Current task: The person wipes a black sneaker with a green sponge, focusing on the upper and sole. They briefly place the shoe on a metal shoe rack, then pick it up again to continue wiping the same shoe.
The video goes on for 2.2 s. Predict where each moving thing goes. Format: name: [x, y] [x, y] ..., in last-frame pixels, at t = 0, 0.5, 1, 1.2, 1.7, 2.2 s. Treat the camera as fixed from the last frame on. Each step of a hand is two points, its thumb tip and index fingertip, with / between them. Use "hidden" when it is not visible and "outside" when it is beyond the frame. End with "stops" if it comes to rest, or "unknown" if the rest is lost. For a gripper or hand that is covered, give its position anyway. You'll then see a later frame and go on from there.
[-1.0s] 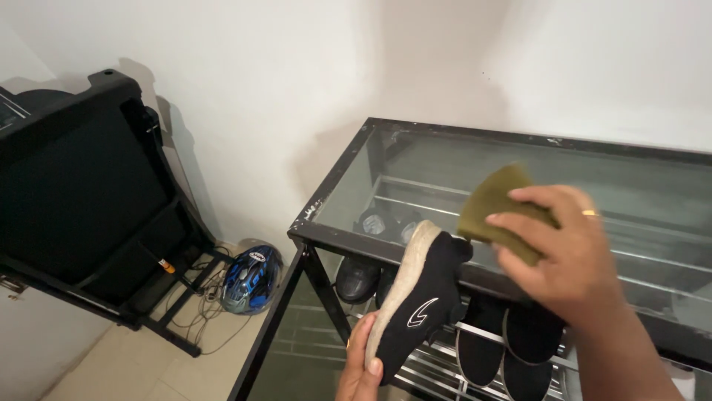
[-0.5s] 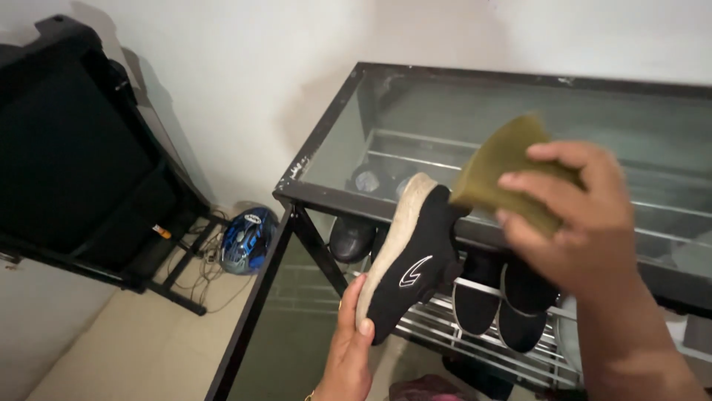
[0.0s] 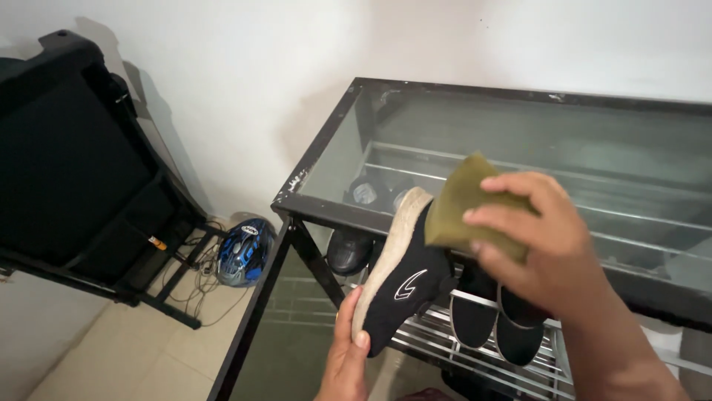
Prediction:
black sneaker with beige sole: [405, 271] [405, 277] [402, 283] [409, 283] [398, 286] [410, 282]
green sponge: [476, 209] [500, 183] [468, 202] [488, 191] [447, 254] [506, 223]
left hand: [361, 333]/[359, 290] [357, 341]/[358, 295] [361, 346]/[359, 301] [363, 346]/[358, 303] [365, 345]/[362, 302] [367, 346]/[364, 304]
right hand: [481, 235]/[477, 213] [501, 210]/[498, 183] [473, 232]/[466, 213] [483, 225]/[480, 206] [452, 287]/[448, 283] [496, 266]/[500, 259]

